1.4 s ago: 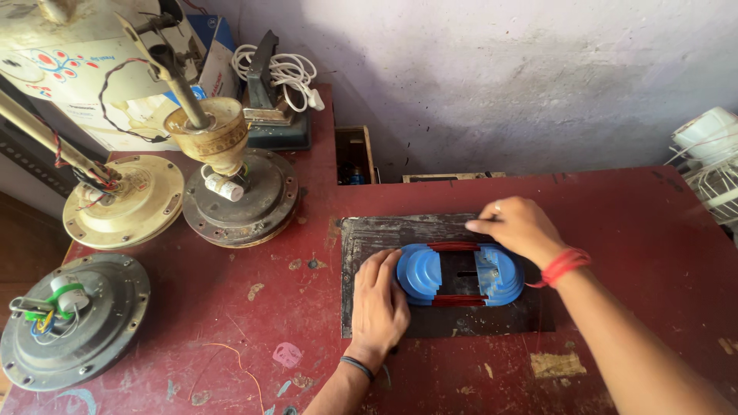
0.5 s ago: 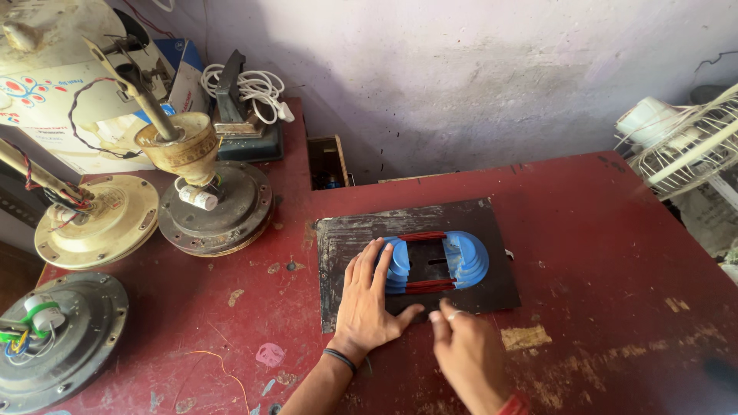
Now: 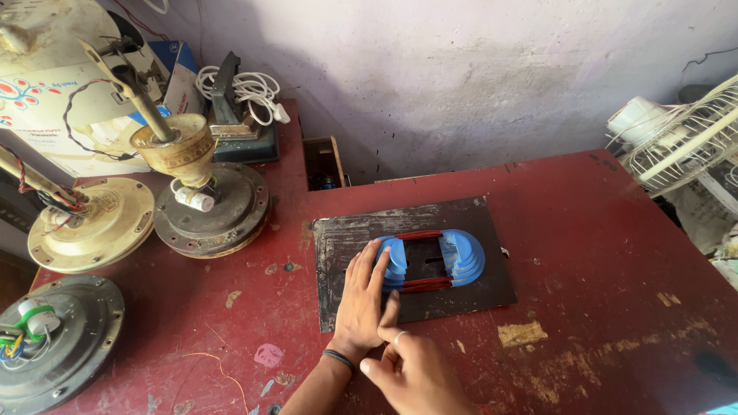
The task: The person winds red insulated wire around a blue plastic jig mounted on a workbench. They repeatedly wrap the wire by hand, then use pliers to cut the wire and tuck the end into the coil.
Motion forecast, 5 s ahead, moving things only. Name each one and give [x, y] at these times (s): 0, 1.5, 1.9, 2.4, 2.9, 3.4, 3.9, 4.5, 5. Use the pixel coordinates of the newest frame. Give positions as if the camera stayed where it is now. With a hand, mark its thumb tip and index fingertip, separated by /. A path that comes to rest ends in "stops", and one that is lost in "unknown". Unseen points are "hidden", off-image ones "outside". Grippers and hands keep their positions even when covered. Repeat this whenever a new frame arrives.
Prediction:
left hand: [395, 296]/[386, 248] [364, 267]/[369, 250] [400, 291]/[373, 239] [399, 290]/[372, 240] [411, 307]/[384, 241] [407, 295]/[384, 243] [378, 288]/[366, 244] [367, 270]/[368, 247] [371, 275]/[370, 244]
right hand: [367, 365]/[376, 328] [428, 192]/[442, 190] [467, 225]/[478, 228] [487, 243]/[492, 237] [441, 318]/[445, 302] [378, 356]/[399, 350] [479, 302]/[456, 306] [412, 190]/[423, 183] [445, 215]/[455, 214]

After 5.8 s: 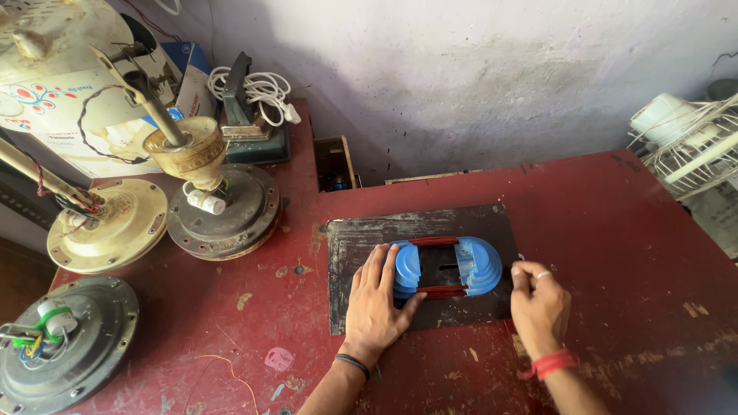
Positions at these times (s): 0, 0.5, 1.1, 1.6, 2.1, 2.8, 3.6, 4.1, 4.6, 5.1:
left hand: [420, 294]/[390, 244] [441, 326]/[386, 246] [425, 316]/[380, 250] [403, 297]/[387, 247] [379, 276]/[376, 249] [415, 299]/[389, 241] [421, 309]/[392, 244] [432, 314]/[387, 248] [395, 299]/[388, 249] [370, 275]/[370, 241]
right hand: [516, 266]/[517, 262] [414, 352]/[414, 343] [405, 343]/[413, 356] [427, 339]/[428, 355] [418, 217]/[424, 213] [485, 235]/[517, 249] [455, 323]/[463, 351] [410, 338]/[419, 345] [406, 352]/[403, 371] [440, 267]/[442, 275]

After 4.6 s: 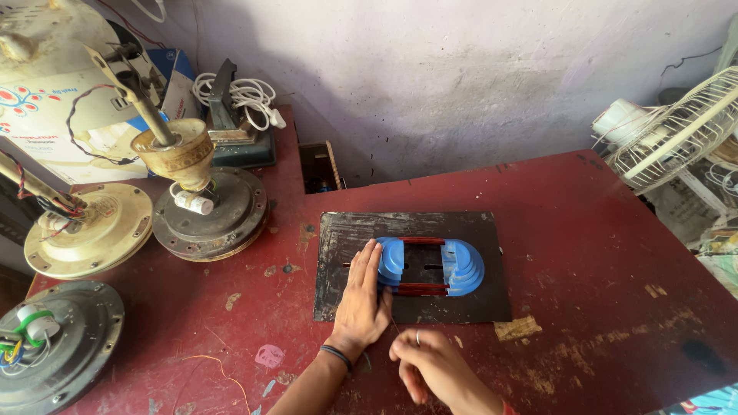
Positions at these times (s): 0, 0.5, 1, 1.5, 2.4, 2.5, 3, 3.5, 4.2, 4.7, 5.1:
blue plastic winding jig on black base plate: [426, 266] [420, 267] [432, 265] [434, 264] [430, 299] [430, 316] stops
red insulated winding wire: [423, 241] [419, 241] [429, 239] [430, 237] [421, 272] [420, 275] [422, 286] stops
left hand: [384, 291]/[375, 243] [360, 270]/[358, 237] [365, 264]/[353, 235] [368, 256]/[362, 246] [376, 269]/[381, 268] [384, 271]/[379, 267] [398, 281]/[403, 281] [420, 261]/[429, 263] [421, 257]/[427, 264] [431, 257]/[433, 265] [430, 257]/[433, 264]
right hand: [397, 340]/[395, 359] [424, 255]/[427, 263] [433, 206]/[440, 204] [437, 202]/[442, 202] [435, 235]/[441, 239] [434, 238]/[442, 244] [431, 248]/[439, 251] [433, 249]/[442, 253] [439, 246]/[443, 249] stops

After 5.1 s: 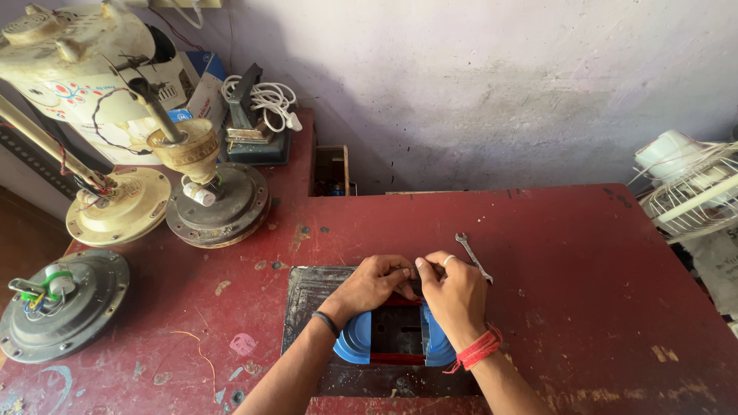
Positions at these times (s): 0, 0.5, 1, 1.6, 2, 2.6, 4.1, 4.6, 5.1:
red insulated winding wire: [401, 301] [403, 300] [402, 300] [403, 301] [400, 302] [398, 297] [416, 295] [411, 295] [401, 294]
left hand: [409, 271]/[414, 278] [412, 267]/[411, 269] [408, 266]/[409, 271] [407, 272]/[409, 274] [373, 257]/[387, 254] [390, 285]/[392, 283] [418, 274]/[420, 279] [412, 267]/[412, 273] [386, 257]/[402, 257]
right hand: [422, 261]/[426, 264] [418, 263]/[420, 262] [414, 269]/[419, 273] [422, 262]/[424, 265] [429, 268]/[431, 272] [429, 271]/[433, 269] [434, 270]/[435, 270] [433, 272]/[434, 275] [440, 274]/[443, 275]

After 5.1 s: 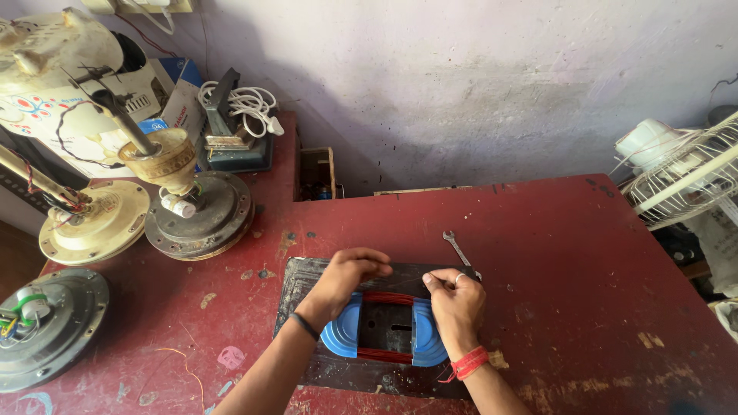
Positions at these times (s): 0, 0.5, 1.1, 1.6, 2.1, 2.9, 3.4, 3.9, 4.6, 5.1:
red insulated winding wire: [389, 297] [388, 298] [389, 294] [391, 293] [403, 292] [396, 294] [396, 297] [395, 298] [390, 298] [391, 293]
left hand: [372, 261]/[388, 260] [347, 294]/[359, 292] [331, 302]/[347, 289] [359, 274]/[379, 265] [405, 279]/[409, 279] [401, 281]/[404, 283] [397, 283]/[401, 283] [400, 287]/[404, 285] [395, 283]/[398, 279] [370, 254]/[379, 250]
right hand: [427, 275]/[430, 275] [426, 274]/[429, 275] [430, 275]/[432, 275] [430, 275]/[431, 274] [432, 272]/[435, 273] [433, 274]/[436, 276] [433, 276]/[435, 278] [436, 279]/[439, 279] [414, 280]/[413, 257] [411, 269]/[413, 269]

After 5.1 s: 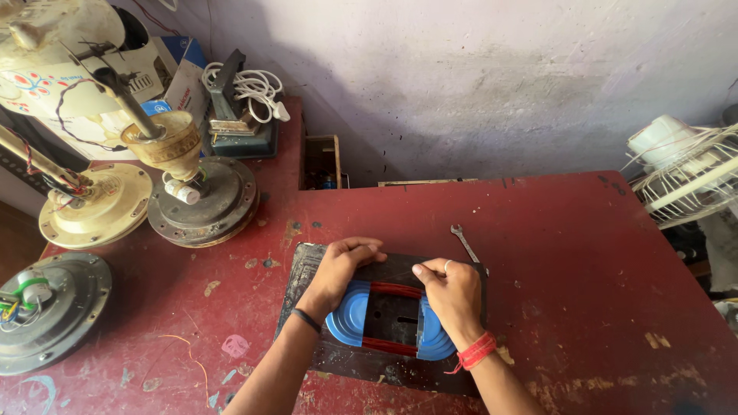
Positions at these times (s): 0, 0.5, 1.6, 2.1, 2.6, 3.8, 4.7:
green-handled cutting pliers: hidden hidden hidden hidden [531, 306] [612, 240] [446, 278]
left hand: [376, 249]/[386, 246] [395, 274]/[399, 273] [397, 270]/[398, 270] [398, 268]/[398, 269] [396, 268]/[399, 268] [395, 265]/[397, 268] [391, 262]/[394, 268]
right hand: [417, 266]/[420, 266] [414, 260]/[418, 260] [713, 370]/[710, 372] unknown

